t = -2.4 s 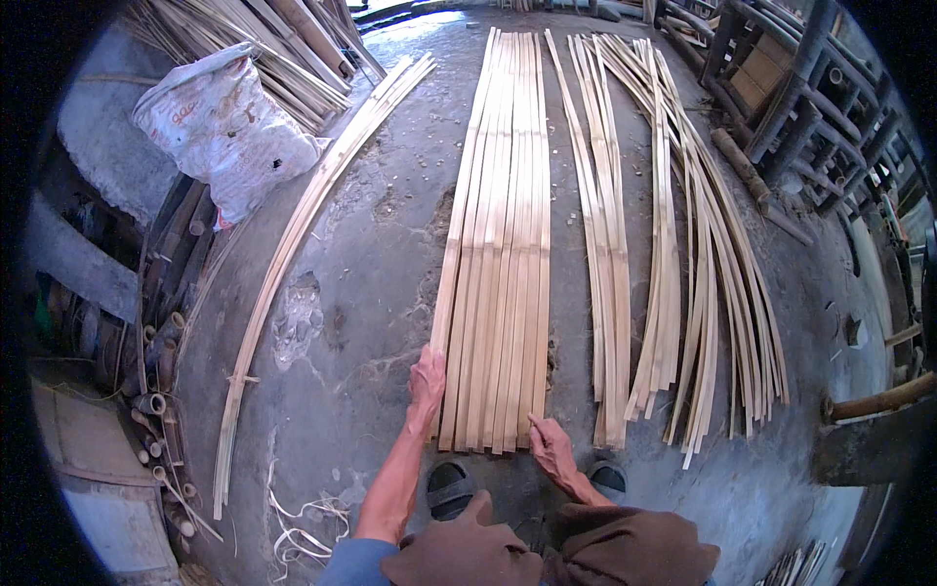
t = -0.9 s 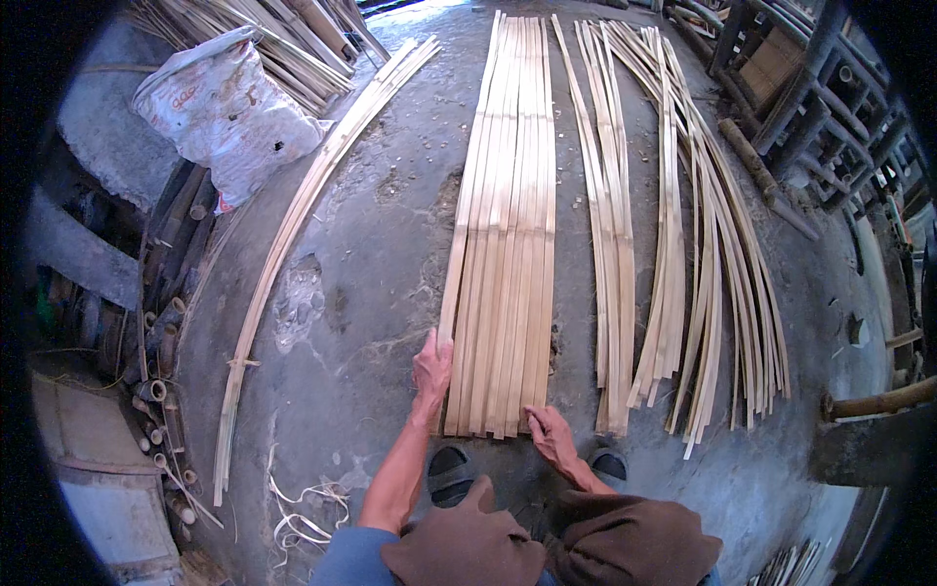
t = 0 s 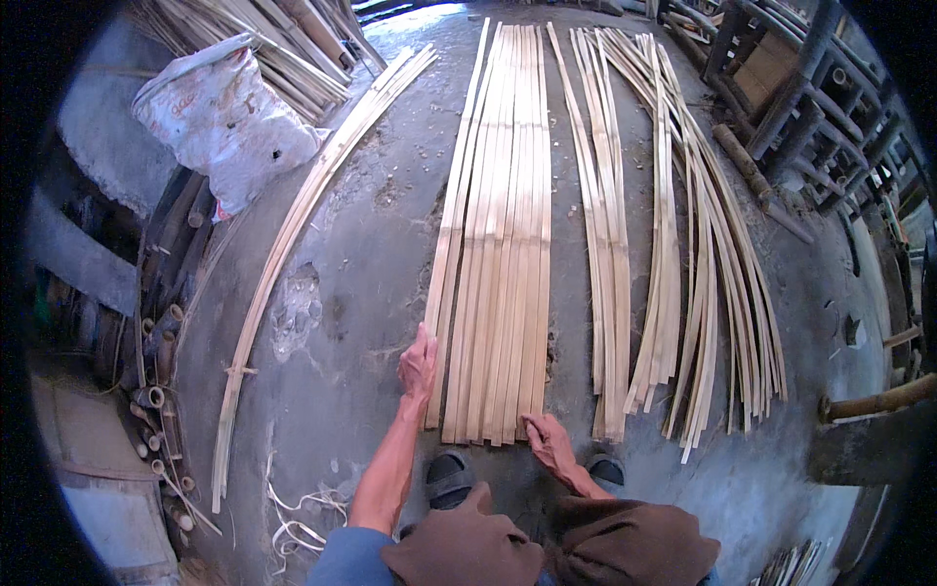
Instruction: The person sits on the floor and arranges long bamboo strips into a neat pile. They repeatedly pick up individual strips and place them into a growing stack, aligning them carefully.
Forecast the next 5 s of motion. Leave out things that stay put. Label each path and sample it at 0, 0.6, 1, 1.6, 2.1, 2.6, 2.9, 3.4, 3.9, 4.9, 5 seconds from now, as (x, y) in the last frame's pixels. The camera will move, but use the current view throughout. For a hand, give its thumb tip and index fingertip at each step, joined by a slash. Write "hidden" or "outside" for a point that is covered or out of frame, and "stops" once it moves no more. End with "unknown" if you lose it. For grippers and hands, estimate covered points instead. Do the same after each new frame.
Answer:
long pale bamboo strip: hidden hidden hidden (612, 250) (603, 249) (562, 247) (560, 248) (563, 247) (566, 251) (574, 243) (574, 244)
long pale bamboo strip: (590, 217) (590, 217) (590, 217) (590, 217) (590, 217) (590, 217) (590, 217) (590, 217) (590, 217) (596, 245) (595, 246)
left hand: (435, 339)/(423, 323) (427, 341)/(415, 324) (409, 351)/(395, 338) (418, 347)/(410, 340) (467, 360)/(457, 337) (535, 387)/(537, 358) (536, 386)/(538, 358) (537, 385)/(539, 358) (556, 388)/(560, 385) (563, 387)/(563, 388) (564, 393)/(563, 393)
right hand: (530, 426)/(527, 417) (542, 418)/(540, 406) (594, 381)/(606, 362) (610, 373)/(616, 361) (590, 385)/(603, 363) (549, 390)/(563, 369) (543, 389)/(557, 364) (549, 386)/(565, 367) (566, 378)/(575, 359) (577, 394)/(587, 378) (574, 400)/(586, 383)

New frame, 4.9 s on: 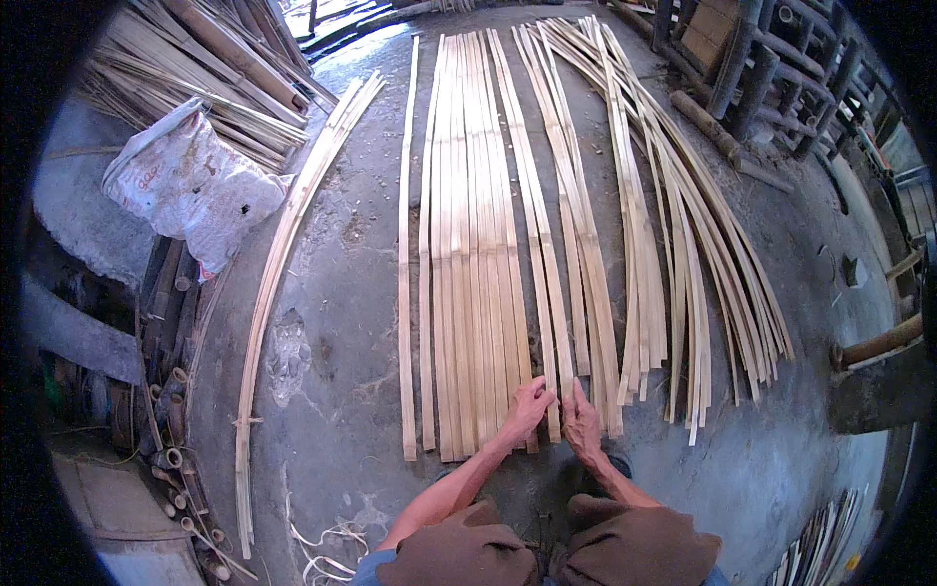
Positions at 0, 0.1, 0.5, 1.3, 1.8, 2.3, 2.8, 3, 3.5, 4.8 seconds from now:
long pale bamboo strip: hidden hidden hidden (583, 246) (556, 253) (552, 254) (558, 251) (564, 244) (544, 253) (520, 247)
left hand: (550, 390)/(551, 390) (552, 395)/(552, 395) (550, 403)/(550, 401) (550, 402)/(547, 394) (551, 409)/(548, 397) (549, 413)/(546, 401) (551, 411)/(547, 399) (552, 402)/(546, 391) (546, 407)/(542, 397) (536, 375)/(537, 386)
right hand: (564, 394)/(573, 376) (564, 400)/(575, 381) (560, 414)/(570, 393) (598, 367)/(607, 359) (569, 385)/(575, 363) (566, 387)/(571, 366) (573, 382)/(580, 362) (571, 386)/(582, 364) (549, 381)/(556, 362) (535, 398)/(542, 373)

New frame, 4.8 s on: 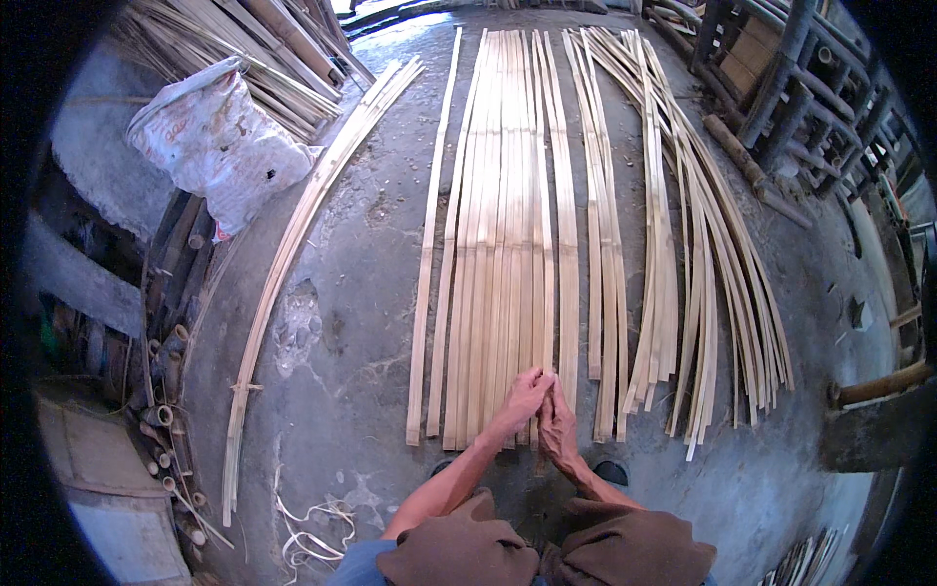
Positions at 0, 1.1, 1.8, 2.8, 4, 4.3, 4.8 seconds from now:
long pale bamboo strip: (449, 245) (441, 246) (428, 237) (439, 246) stops
long pale bamboo strip: (548, 246) (528, 230) (465, 243) (453, 246) stops
left hand: (547, 374)/(547, 385) (443, 355)/(425, 333) (424, 331)/(427, 340) (445, 343)/(433, 346) (441, 359)/(425, 345) (433, 361)/(421, 347) (557, 402)/(556, 373)
right hand: (544, 396)/(554, 372) (518, 378)/(528, 351) (445, 365)/(455, 339) (447, 378)/(451, 346) (529, 412)/(525, 400) (569, 405)/(580, 384) (572, 389)/(586, 367)

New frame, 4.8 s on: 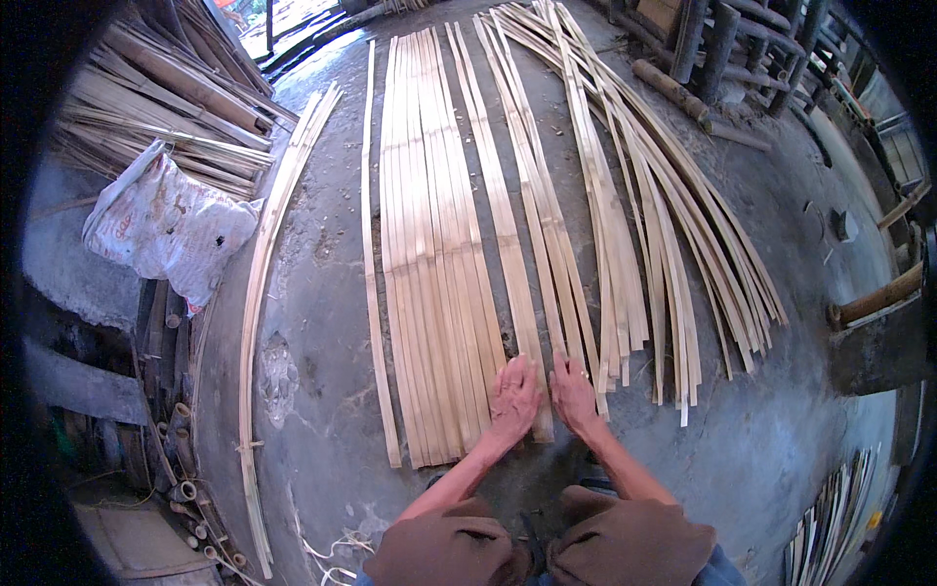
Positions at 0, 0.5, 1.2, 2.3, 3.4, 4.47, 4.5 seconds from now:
long pale bamboo strip: (537, 231) (540, 228) (523, 236) stops
left hand: (537, 393)/(529, 365) (554, 401)/(546, 367) (549, 394)/(540, 360) (548, 393)/(539, 359) (556, 396)/(551, 364) stops
right hand: (550, 377)/(559, 351) (554, 339)/(567, 328) (558, 413)/(563, 391) (556, 397)/(567, 377) (573, 388)/(586, 363) (568, 387)/(572, 365) (568, 388)/(572, 366)

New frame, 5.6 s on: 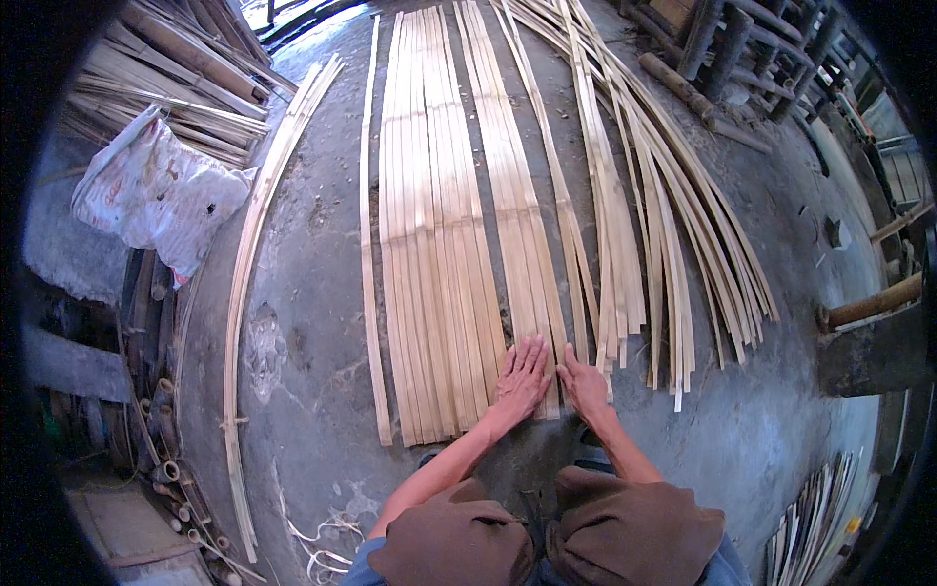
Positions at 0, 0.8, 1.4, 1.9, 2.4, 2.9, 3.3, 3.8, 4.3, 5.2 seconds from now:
left hand: (549, 377)/(545, 346) (530, 359)/(516, 328) (505, 356)/(495, 327) (504, 355)/(496, 328) (518, 338)/(506, 319) (526, 332)/(519, 308) (545, 360)/(541, 332) unknown
right hand: (560, 368)/(569, 346) (556, 377)/(574, 349) (520, 374)/(532, 349) (526, 372)/(541, 349) (522, 376)/(536, 353) (527, 378)/(541, 351) (562, 367)/(575, 347) (574, 355)/(581, 331) (585, 345)/(587, 322) (560, 353)/(564, 336)

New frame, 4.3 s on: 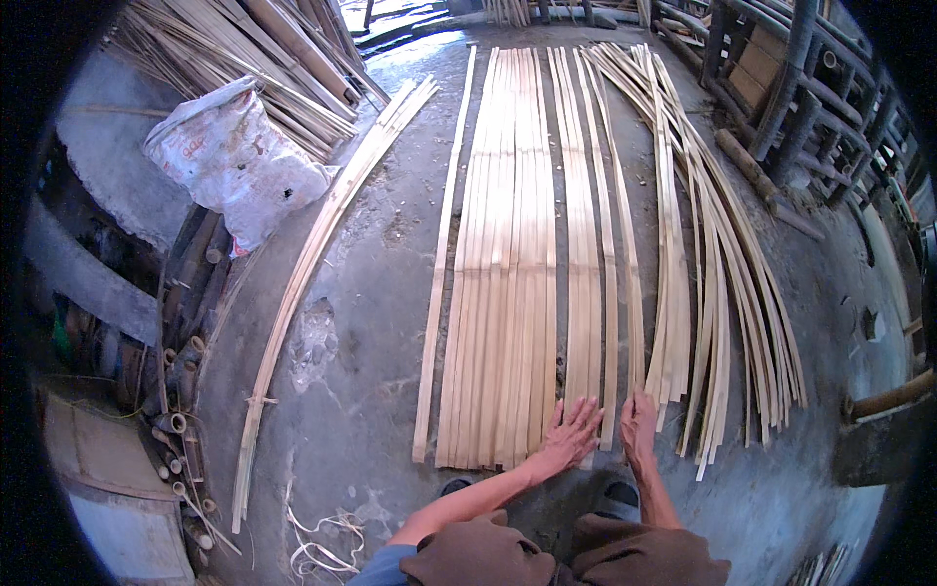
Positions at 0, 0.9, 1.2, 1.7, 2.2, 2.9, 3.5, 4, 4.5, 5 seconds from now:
long pale bamboo strip: (634, 267) (617, 269) (619, 275) (621, 272) (621, 265) (618, 267) (624, 268) (606, 273) stops
right hand: (626, 405)/(632, 384) (602, 409)/(609, 394) (600, 412)/(609, 395) (598, 410)/(610, 392) (628, 401)/(637, 385) (617, 401)/(631, 385) (615, 407)/(627, 382) (667, 383)/(682, 365) (682, 415)/(691, 407) (616, 454)/(626, 448)

